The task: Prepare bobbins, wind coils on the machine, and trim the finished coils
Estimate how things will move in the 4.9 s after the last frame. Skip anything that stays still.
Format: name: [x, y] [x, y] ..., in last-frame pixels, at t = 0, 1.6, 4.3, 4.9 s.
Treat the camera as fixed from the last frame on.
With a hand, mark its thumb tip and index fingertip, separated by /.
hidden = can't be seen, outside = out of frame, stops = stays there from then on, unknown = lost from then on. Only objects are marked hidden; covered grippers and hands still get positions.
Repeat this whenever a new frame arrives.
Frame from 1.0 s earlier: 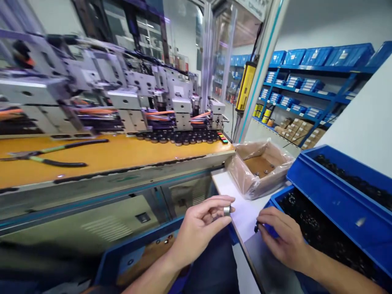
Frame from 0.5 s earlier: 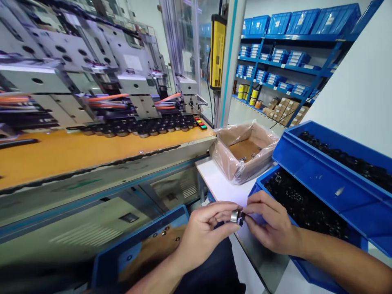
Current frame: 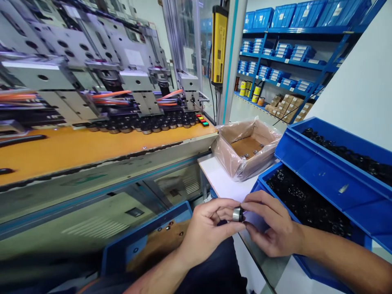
silver metal stator core: [236, 215] [235, 217] [222, 212] [235, 220]
black plastic bobbin cap: [242, 216] [240, 218] [218, 213] [231, 220]
left hand: [246, 228]/[241, 207] [244, 233]/[241, 208] [233, 235]/[233, 206] [246, 239]/[242, 212]

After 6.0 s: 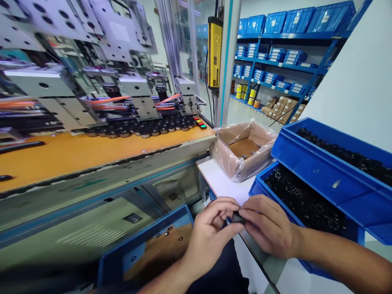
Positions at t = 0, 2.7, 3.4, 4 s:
silver metal stator core: hidden [240, 152] [226, 215] [234, 219]
left hand: [243, 226]/[240, 210] [243, 156]/[246, 148] [234, 229]/[232, 206] [243, 235]/[240, 210]
right hand: [248, 223]/[238, 215] [277, 185]/[273, 185] [239, 229]/[236, 228] [246, 221]/[238, 215]

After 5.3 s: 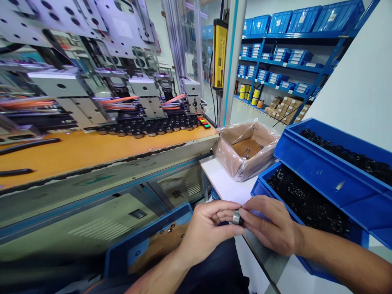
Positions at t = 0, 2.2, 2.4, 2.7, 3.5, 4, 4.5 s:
silver metal stator core: [236, 218] hidden [214, 212] [235, 218] [232, 220] [238, 225] [237, 223]
black plastic bobbin cap: [241, 220] hidden [211, 212] [232, 217] [228, 220] [237, 230] [236, 228]

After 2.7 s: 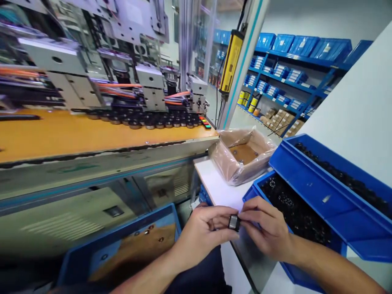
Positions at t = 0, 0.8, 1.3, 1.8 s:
silver metal stator core: [233, 222] [231, 225] [238, 230] [236, 228]
black plastic bobbin cap: [230, 221] [227, 224] [237, 235] [236, 233]
right hand: [243, 219]/[236, 217] [244, 231]/[238, 221] [247, 230]/[240, 221] [246, 230]/[239, 225]

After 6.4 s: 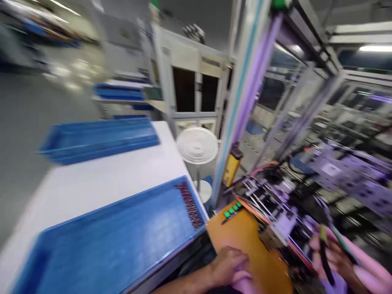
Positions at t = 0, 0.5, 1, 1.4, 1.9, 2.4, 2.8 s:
black and green handled cutting pliers: hidden [315, 195] [299, 193] [296, 194] [294, 193] [329, 207] [350, 239]
left hand: [255, 278]/[250, 267] [243, 256]/[247, 256] [245, 253]/[248, 253] [245, 254]/[247, 253] [244, 255]/[247, 253] [244, 256]/[248, 251] [245, 260]/[249, 253]

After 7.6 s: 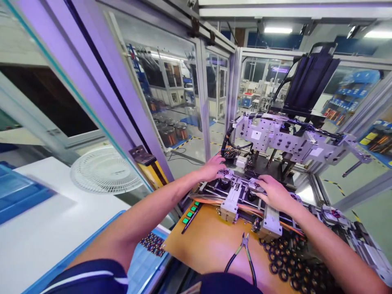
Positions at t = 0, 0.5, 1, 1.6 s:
copper-wound stator coil: [225, 172] [227, 172] [233, 179] [228, 214]
copper-wound stator coil: [256, 183] [256, 183] [254, 182] [246, 224]
left hand: [224, 175]/[227, 170] [227, 177]/[230, 172] [234, 181]/[234, 183] [228, 220]/[231, 217]
right hand: [259, 194]/[255, 185] [253, 188]/[254, 184] [252, 183]/[254, 181] [246, 232]/[244, 234]

